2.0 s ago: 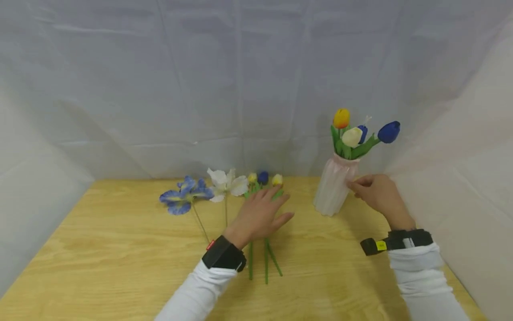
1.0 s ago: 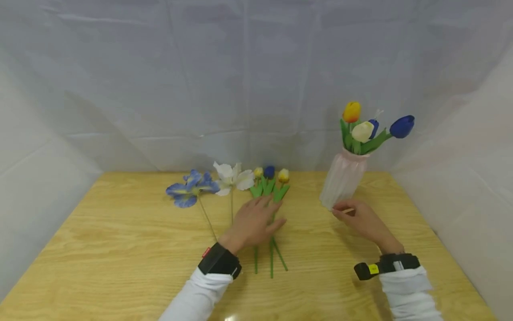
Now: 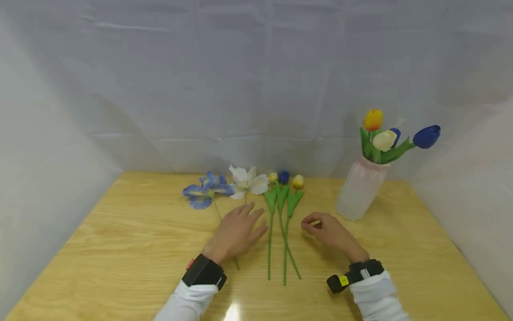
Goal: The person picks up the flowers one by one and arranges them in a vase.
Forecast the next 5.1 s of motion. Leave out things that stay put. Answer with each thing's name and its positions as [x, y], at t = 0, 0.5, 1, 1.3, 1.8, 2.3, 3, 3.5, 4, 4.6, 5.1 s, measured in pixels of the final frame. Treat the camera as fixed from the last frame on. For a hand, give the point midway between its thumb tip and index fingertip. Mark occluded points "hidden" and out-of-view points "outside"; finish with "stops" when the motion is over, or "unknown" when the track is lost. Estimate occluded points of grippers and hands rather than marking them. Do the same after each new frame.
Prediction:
cream and yellow tulip: [289, 218] [289, 218] [289, 217] [289, 218] [299, 206] [311, 207] [335, 210] [352, 186] [396, 182] [416, 171] [458, 143]
left hand: [259, 216] [248, 215] [249, 217] [250, 218] [252, 214] [264, 217] [298, 223] [304, 222] [312, 222] [320, 215] [324, 201]
right hand: [294, 222] [284, 219] [278, 222] [280, 221] [290, 208] [301, 209] [326, 215] [339, 208] [369, 208] [384, 199] [411, 172]

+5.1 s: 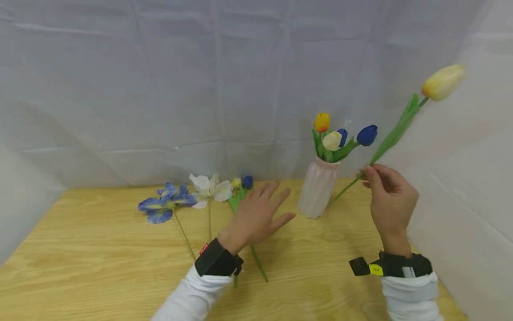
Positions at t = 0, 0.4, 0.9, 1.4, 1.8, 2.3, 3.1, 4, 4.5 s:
cream and yellow tulip: [392, 139] [410, 119] [421, 105] [392, 110] [360, 130] [365, 146] [361, 153] stops
left hand: [283, 201] [284, 194] [283, 187] [273, 196] [271, 203] [267, 208] [243, 216] [213, 220] [202, 222]
right hand: [356, 167] [366, 148] [371, 132] [348, 143] [332, 154] [329, 166] [300, 205] [265, 217] [249, 223]

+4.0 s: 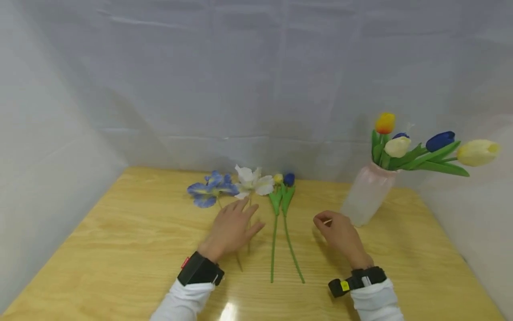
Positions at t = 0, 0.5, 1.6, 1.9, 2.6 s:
blue tulip: [285, 219] [285, 219] [287, 218] [288, 219] [295, 203]
left hand: [254, 213] [244, 213] [239, 217] [239, 217] [244, 210]
right hand: [306, 217] [288, 220] [284, 227] [283, 230] [286, 210]

